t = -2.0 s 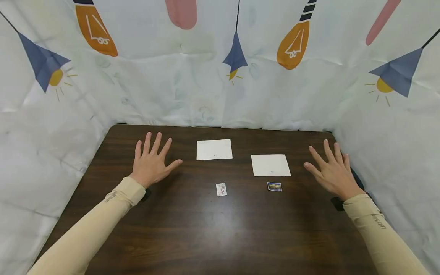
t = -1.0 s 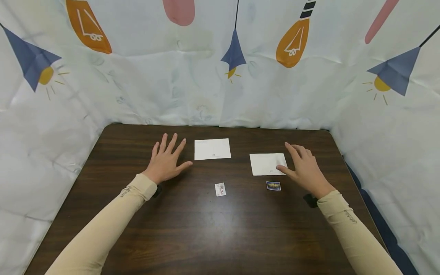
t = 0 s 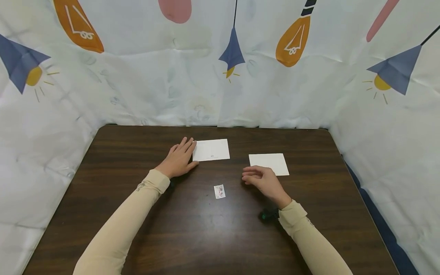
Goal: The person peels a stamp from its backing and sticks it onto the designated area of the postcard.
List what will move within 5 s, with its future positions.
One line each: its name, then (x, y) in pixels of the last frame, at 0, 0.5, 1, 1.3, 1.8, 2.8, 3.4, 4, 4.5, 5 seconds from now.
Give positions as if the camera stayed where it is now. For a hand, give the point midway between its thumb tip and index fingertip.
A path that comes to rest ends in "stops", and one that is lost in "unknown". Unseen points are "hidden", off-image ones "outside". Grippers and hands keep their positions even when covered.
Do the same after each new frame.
white illustrated postage stamp: (219, 192) (219, 192) (219, 192) (219, 191) (218, 192) (222, 195) (222, 193) (226, 185) (229, 180) (229, 181)
right hand: (237, 176) (218, 185) (213, 189) (214, 191) (213, 192) (216, 193) (217, 191) (222, 183) (225, 179) (226, 180)

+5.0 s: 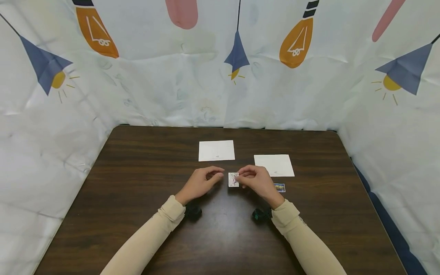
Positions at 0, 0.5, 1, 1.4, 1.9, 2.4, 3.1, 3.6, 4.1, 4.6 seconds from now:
left hand: (217, 174) (221, 180) (222, 182) (221, 181) (222, 181) (222, 180) (220, 177) (222, 180) stops

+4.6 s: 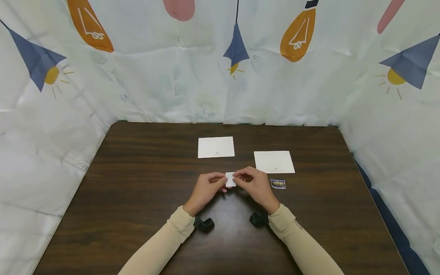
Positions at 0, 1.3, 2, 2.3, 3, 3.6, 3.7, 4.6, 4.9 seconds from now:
right hand: (227, 180) (226, 181) (226, 182) (227, 183) (227, 183) (225, 185) (226, 185) (226, 189) (227, 190)

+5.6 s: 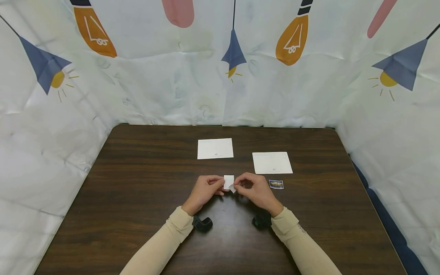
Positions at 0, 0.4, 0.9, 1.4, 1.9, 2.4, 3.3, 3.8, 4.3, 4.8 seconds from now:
white illustrated postage stamp: (229, 182) (226, 180) (225, 180) (225, 180) (226, 179) (226, 180) (226, 178) (226, 178) (224, 176) (224, 169)
small white backing paper: (232, 189) (233, 191) (233, 196) stops
left hand: (219, 182) (216, 180) (215, 180) (215, 180) (216, 179) (216, 180) (217, 179) (215, 179) (213, 180) (204, 170)
right hand: (228, 188) (228, 190) (228, 196) (228, 195) (228, 184) (224, 185) (226, 181) (225, 180) (222, 178) (222, 170)

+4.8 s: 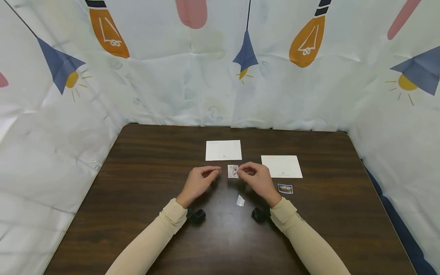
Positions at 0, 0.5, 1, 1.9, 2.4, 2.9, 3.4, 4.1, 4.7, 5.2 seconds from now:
white illustrated postage stamp: (233, 171) (234, 161) (237, 151) (237, 144) stops
left hand: (213, 171) (209, 161) (206, 157) unknown
right hand: (231, 173) (231, 162) (233, 152) (234, 144) stops

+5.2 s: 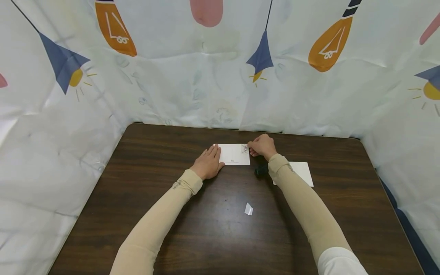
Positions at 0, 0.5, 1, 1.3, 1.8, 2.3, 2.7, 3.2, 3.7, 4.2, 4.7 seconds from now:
right hand: (243, 146) (238, 145) (232, 156) (231, 157) unknown

